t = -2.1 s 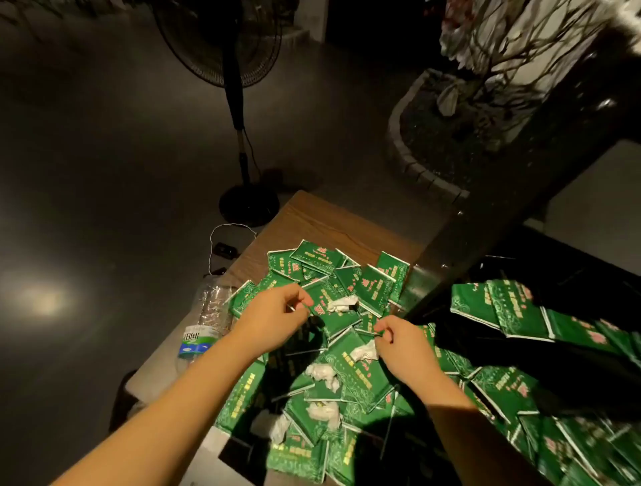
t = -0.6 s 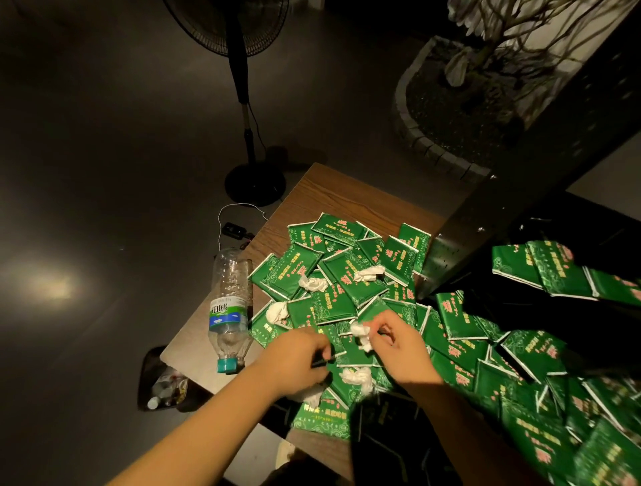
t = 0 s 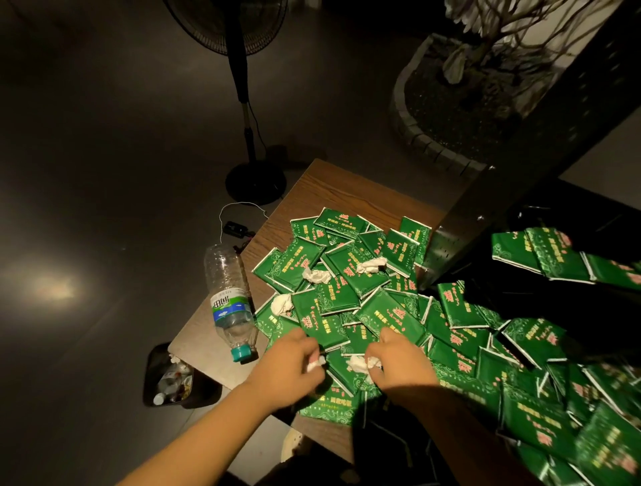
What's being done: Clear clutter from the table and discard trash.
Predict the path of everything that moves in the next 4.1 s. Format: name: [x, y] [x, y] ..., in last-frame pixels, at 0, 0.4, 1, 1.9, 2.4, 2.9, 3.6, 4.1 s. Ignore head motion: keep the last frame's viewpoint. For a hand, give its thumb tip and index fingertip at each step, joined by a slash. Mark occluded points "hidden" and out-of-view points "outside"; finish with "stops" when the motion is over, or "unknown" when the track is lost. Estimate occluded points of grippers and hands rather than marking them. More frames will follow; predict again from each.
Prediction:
crumpled white tissue wad: [316, 364] [320, 351] [337, 315] [219, 279] [239, 278] [210, 279] [145, 311] [158, 331]
crumpled white tissue: [362, 364] [363, 358] [342, 318] hidden hidden hidden hidden hidden
twisted white tissue: [372, 266] [372, 266] [372, 266] [349, 252] hidden hidden hidden hidden
round white tissue ball: [281, 305] [281, 305] [281, 305] [281, 305] [281, 305] [280, 303] [261, 292] [227, 301]
left hand: [321, 365]/[313, 365] [321, 342]/[326, 334] [349, 299]/[356, 296] [234, 276]/[239, 275] [260, 274]/[264, 274] [233, 272]/[234, 268] [166, 296]/[167, 293] [187, 309]/[188, 306]
right hand: [365, 359]/[359, 349] [359, 361]/[356, 351] [323, 318]/[337, 270] [352, 254]/[354, 263] [314, 279]/[313, 266] [279, 305]/[275, 287] [266, 295]/[264, 292] [206, 309]/[206, 310]

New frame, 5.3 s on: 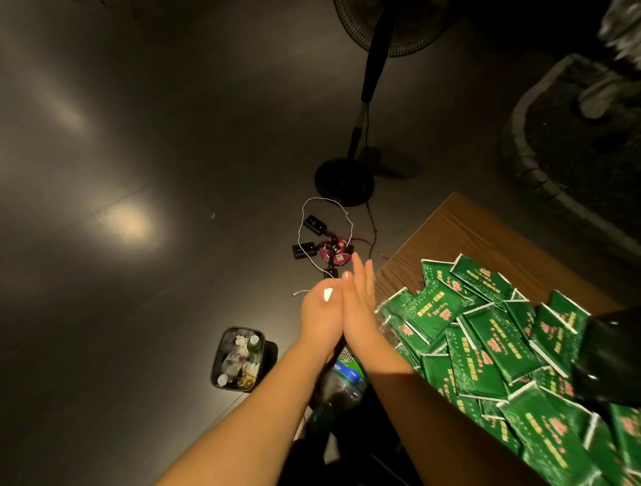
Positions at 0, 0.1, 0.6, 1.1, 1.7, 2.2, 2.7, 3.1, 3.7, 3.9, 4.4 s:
crumpled white tissue wad: [329, 295] [327, 291] [331, 304] [336, 294] [299, 313] [245, 331] [238, 344] stops
left hand: [344, 283]/[353, 286] [342, 278]/[354, 290] [327, 279]/[347, 291] [302, 276]/[313, 271] [272, 298]/[299, 291] [214, 318]/[234, 306] [211, 349]/[222, 339] [216, 350]/[209, 340] [232, 322]/[232, 313] [261, 312]/[262, 301] [362, 342]/[338, 315]
right hand: [346, 267]/[351, 248] [348, 269]/[353, 251] [338, 283]/[326, 278] [321, 287]/[318, 282] [283, 286]/[274, 303] [210, 310]/[204, 299] [214, 353]/[215, 345] [227, 339]/[225, 338] [232, 318]/[224, 314] [258, 310]/[251, 307] [364, 319]/[358, 306]

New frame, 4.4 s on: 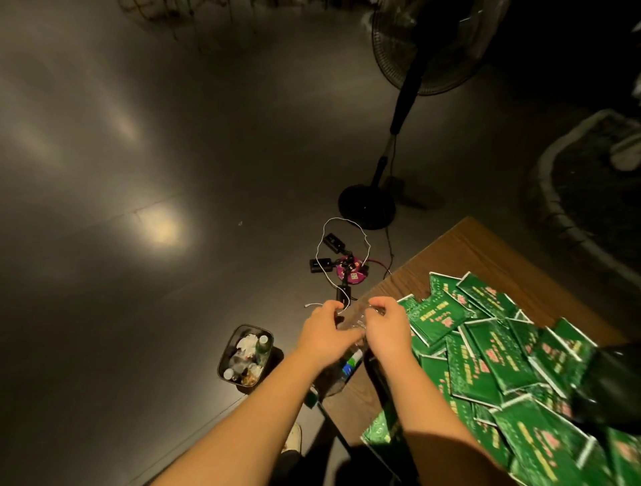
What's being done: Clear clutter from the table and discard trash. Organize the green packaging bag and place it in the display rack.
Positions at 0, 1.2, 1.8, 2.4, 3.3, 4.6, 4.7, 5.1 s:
clear plastic bottle with teal cap: [347, 359] [258, 327] [257, 349] [259, 349] [259, 349] hidden hidden hidden
left hand: [365, 330]/[346, 307] [221, 336]/[227, 332] [196, 352]/[201, 352] [225, 310]/[231, 308] [482, 290]/[481, 277] unknown
right hand: [369, 310]/[364, 299] [249, 306]/[255, 294] [247, 332]/[255, 320] [242, 313]/[235, 314] [490, 299]/[488, 291] unknown

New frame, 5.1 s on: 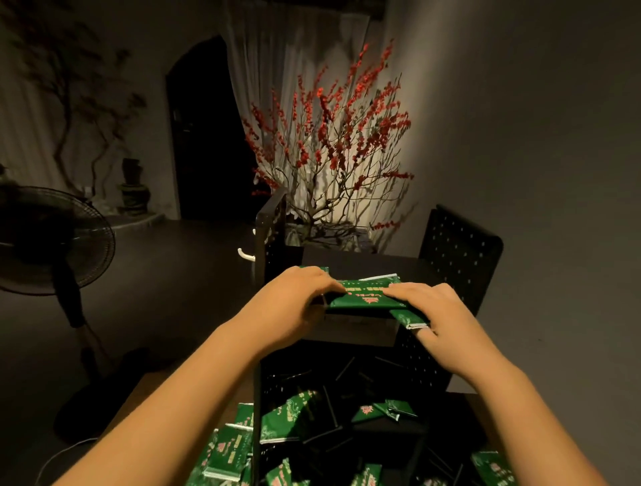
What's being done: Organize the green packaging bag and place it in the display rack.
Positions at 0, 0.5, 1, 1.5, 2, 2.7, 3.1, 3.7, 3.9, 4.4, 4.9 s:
stack of green packets: [369, 296] [392, 241] [388, 228] [368, 241] [370, 254] [366, 258] [365, 258] [319, 249] [310, 249] [317, 252] [319, 252]
left hand: [320, 302]/[349, 281] [334, 228]/[347, 225] [329, 210]/[341, 208] [332, 214]/[340, 213] [355, 242]/[342, 207] [338, 252]/[337, 224] [344, 250]/[328, 221] [335, 278]/[328, 258] [329, 279]/[315, 266] [327, 274]/[311, 266] [346, 329]/[355, 331]
right hand: [423, 324]/[379, 287] [424, 233]/[414, 244] [424, 215]/[421, 228] [378, 226]/[375, 229] [381, 248]/[396, 216] [383, 262]/[391, 231] [385, 264]/[388, 244] [330, 247]/[345, 247] [326, 247]/[331, 251] [350, 252]/[341, 245] [369, 336]/[360, 334]

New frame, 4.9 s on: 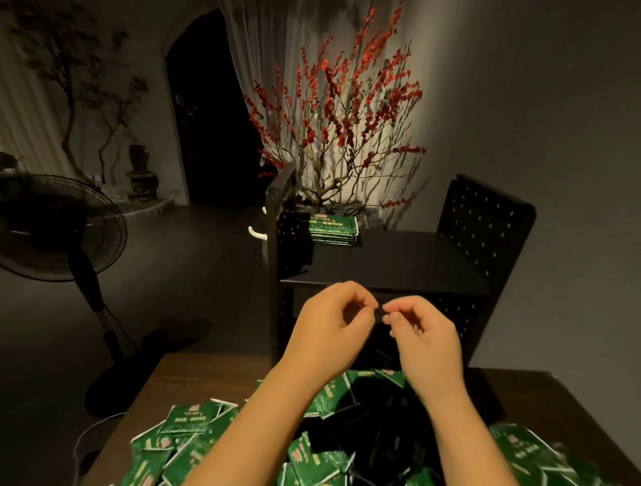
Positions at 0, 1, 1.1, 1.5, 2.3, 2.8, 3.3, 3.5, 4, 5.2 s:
stack of green packets: [359, 386] [353, 400] [355, 395] [376, 386] [384, 401] [373, 425] [341, 404] [350, 398] [378, 384] [378, 245]
left hand: [366, 308]/[376, 309] [307, 426]/[333, 397] [317, 425]/[338, 389] [323, 393]/[307, 386] [345, 380]/[353, 390] [361, 389]/[356, 385] [333, 384]/[345, 385] [339, 385]/[361, 384] [362, 398]/[355, 353] [359, 256]/[348, 236]
right hand: [390, 314]/[381, 312] [414, 417]/[375, 373] [414, 415]/[374, 376] [413, 379]/[414, 383] [398, 395]/[397, 389] [364, 430]/[362, 412] [377, 395]/[388, 374] [343, 417]/[356, 393] [385, 401]/[395, 362] [389, 257]/[405, 218]

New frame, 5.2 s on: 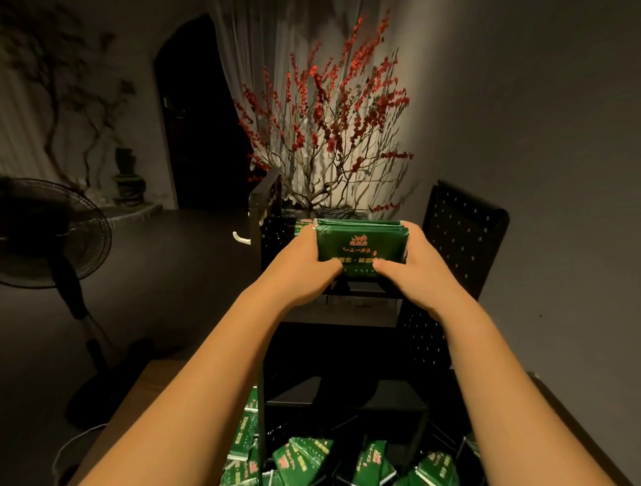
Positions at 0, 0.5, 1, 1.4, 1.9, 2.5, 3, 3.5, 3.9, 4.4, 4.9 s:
stack of green packets: [361, 248] [343, 362] [312, 378] [305, 375] stops
bunch of green packets: hidden hidden [329, 460] [329, 460] [329, 460] [329, 460] [322, 459] [327, 457] [332, 462] [322, 456] [315, 465]
left hand: [342, 258]/[332, 238] [327, 371]/[324, 373] [297, 410]/[298, 406] [287, 408]/[286, 397] [282, 411]/[279, 393] [281, 422]/[282, 413] [289, 480]/[284, 482] [313, 442]/[303, 462] [314, 457]/[313, 456] [319, 428]/[311, 444] [324, 447]/[300, 437]
right hand: [372, 259]/[388, 221] [363, 374]/[353, 349] [333, 369]/[342, 374] [321, 368]/[329, 369] [319, 366]/[333, 366] [356, 393]/[347, 387] [356, 480]/[360, 440] outside/[356, 436] outside/[343, 442] outside/[326, 435] [336, 460]/[342, 436]

